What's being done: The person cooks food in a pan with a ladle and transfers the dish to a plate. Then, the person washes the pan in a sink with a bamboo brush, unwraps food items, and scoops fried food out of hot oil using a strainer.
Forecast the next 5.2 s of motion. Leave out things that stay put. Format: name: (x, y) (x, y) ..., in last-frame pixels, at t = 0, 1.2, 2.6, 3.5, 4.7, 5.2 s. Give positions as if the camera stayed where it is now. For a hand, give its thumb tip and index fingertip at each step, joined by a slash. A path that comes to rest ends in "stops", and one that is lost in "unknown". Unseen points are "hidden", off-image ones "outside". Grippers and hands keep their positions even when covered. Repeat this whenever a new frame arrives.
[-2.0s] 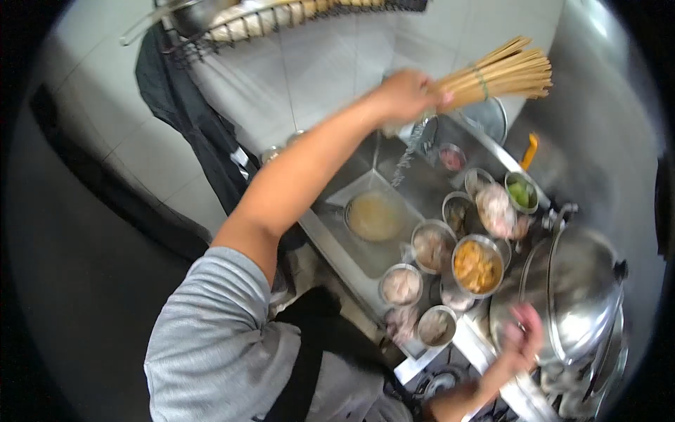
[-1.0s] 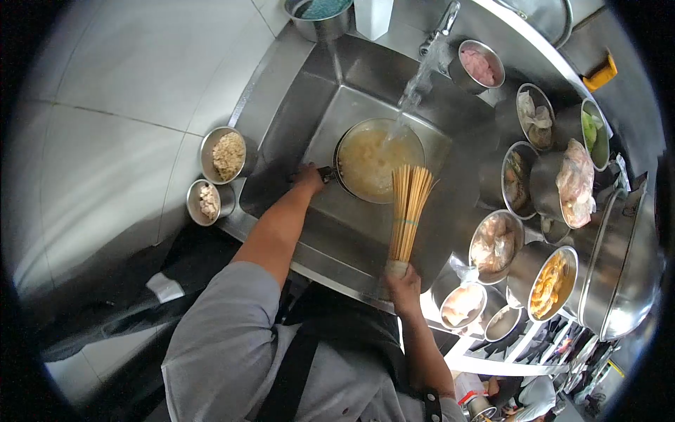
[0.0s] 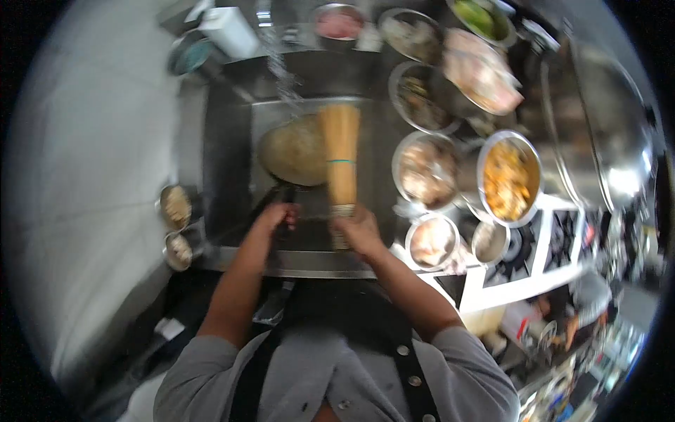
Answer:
bamboo wok brush: (341, 169) (306, 168) (344, 177) (277, 153) (272, 138) (273, 167)
silver frying pan with black handle: (296, 150) (289, 151) (300, 155) (291, 130) (300, 126) (279, 110)
left hand: (296, 207)/(294, 212) (283, 206)/(276, 214) (289, 202)/(290, 205) (274, 230)/(267, 227) (279, 225)/(273, 220) (264, 215)/(260, 212)
right hand: (333, 223)/(345, 200) (311, 209)/(322, 186) (334, 229)/(339, 211) (281, 176)/(293, 142) (286, 180)/(292, 138) (318, 202)/(303, 168)

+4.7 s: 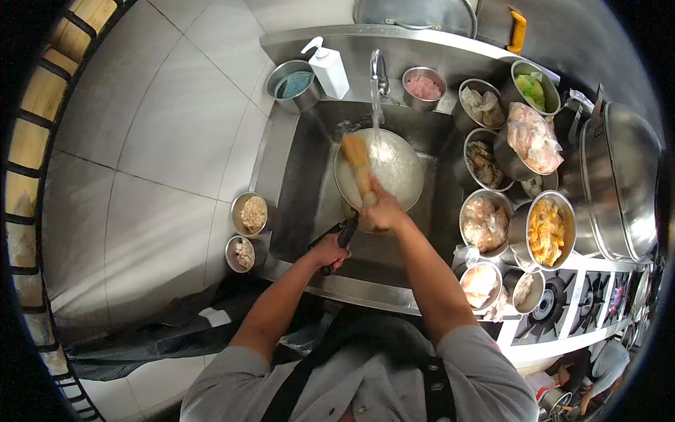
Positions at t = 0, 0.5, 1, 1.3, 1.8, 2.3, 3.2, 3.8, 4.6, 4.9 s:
bamboo wok brush: (362, 174) (361, 198) (369, 203) (358, 187) (434, 261) (603, 327) hidden hidden hidden hidden
silver frying pan with black handle: (381, 171) (361, 153) (360, 166) (374, 178) (333, 166) (299, 204) (314, 189) (407, 191) (612, 334) (606, 312)
left hand: (348, 252)/(344, 246) (338, 240)/(334, 237) (343, 251)/(338, 248) (350, 256)/(345, 254) (317, 260)/(308, 258) (336, 299)/(333, 299) (310, 285)/(301, 276) (357, 302)/(352, 297) (560, 317)/(564, 299) (405, 262)/(398, 252)
right hand: (368, 212)/(377, 179) (395, 235)/(385, 205) (384, 233)/(385, 198) (367, 228)/(373, 190) (450, 305)/(440, 281) (581, 400)/(561, 351) unknown

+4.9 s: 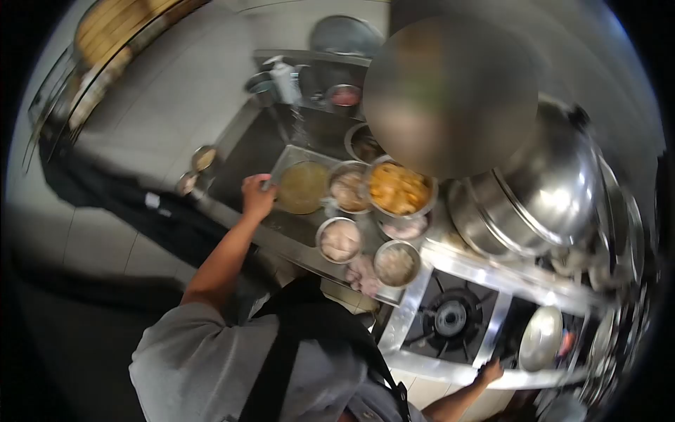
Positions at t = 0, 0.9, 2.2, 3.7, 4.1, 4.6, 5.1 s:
clear plastic food bag: (90, 94) (90, 94) (90, 94) (250, 143) (295, 221) (271, 216) (300, 238)

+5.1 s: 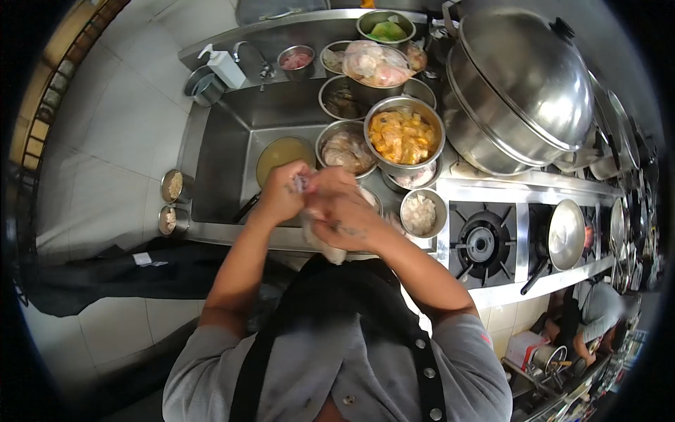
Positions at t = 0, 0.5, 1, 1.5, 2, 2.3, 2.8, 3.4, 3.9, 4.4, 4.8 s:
clear plastic food bag: (323, 230) (373, 214) (426, 222) (424, 218) (429, 215) (425, 214) (426, 210) (428, 214) (427, 211) (437, 211) (431, 211)
left hand: (309, 188)/(304, 183) (358, 165)/(355, 163) (411, 236)/(415, 204) (422, 215)/(408, 201) (427, 221)/(410, 208) (423, 231)/(412, 205) (410, 222)/(420, 209) (412, 205)/(414, 202) (425, 219)/(421, 201) (432, 219)/(440, 206) (428, 215)/(433, 197)
right hand: (322, 223)/(327, 219) (404, 241)/(406, 241) (440, 229)/(448, 214) (433, 228)/(439, 210) (440, 224)/(441, 223) (442, 219)/(450, 209) (443, 227)/(440, 212) (451, 214)/(451, 214) (436, 219)/(439, 211) (437, 224)/(447, 196) (431, 227)/(444, 198)

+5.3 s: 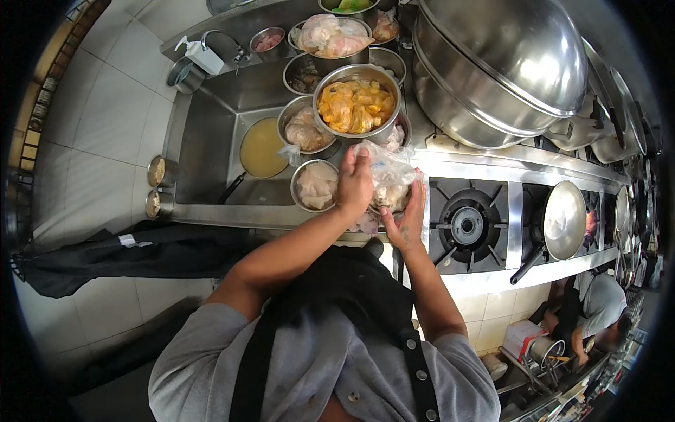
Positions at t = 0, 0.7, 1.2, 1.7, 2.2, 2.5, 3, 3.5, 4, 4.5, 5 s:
clear plastic food bag: (388, 171) (263, 196) (232, 293) hidden hidden hidden hidden (271, 293) hidden hidden hidden
trash bin with plastic liner: hidden (225, 284) (225, 284) (241, 280) (225, 277) (241, 282) (251, 285) (273, 289) (273, 289) hidden hidden
left hand: (365, 149)/(368, 143) (254, 176)/(270, 170) (225, 294)/(227, 298) (215, 277)/(209, 272) (224, 255)/(219, 254) (265, 285)/(254, 282) (281, 291)/(274, 289) (320, 296)/(316, 297) (327, 297)/(323, 300) (353, 297)/(352, 297) (456, 338)/(452, 334)
right hand: (385, 208)/(415, 177) (383, 198)/(391, 173) (380, 194)/(393, 176) (393, 193)/(409, 182) (308, 173)/(323, 153) (291, 177)/(300, 158) (328, 207)/(338, 187) (453, 255)/(460, 237) (502, 310)/(511, 302) (461, 403)/(456, 404) (459, 411)/(453, 411)

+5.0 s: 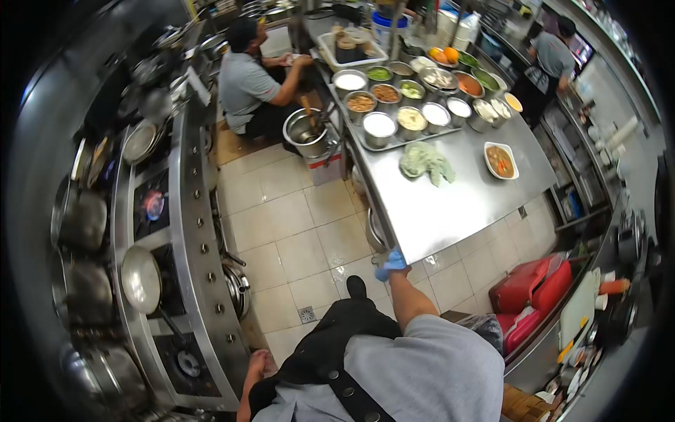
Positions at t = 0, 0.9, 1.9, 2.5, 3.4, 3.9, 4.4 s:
white square bowl of stew: (501, 160) (501, 160) (516, 159) (569, 159) (590, 131) (583, 118) (582, 114)
left hand: (266, 352)/(268, 352) (447, 238)/(445, 233) (498, 151)/(493, 150) (551, 148)/(548, 149) (552, 127)/(548, 129) (554, 163)/(553, 167) (561, 241)/(559, 247)
right hand: (391, 256)/(396, 258) (510, 249)/(505, 251) (526, 171)/(524, 178) (572, 172)/(570, 175) (592, 144)/(590, 144) (582, 126)/(581, 127) (576, 121)/(572, 123)

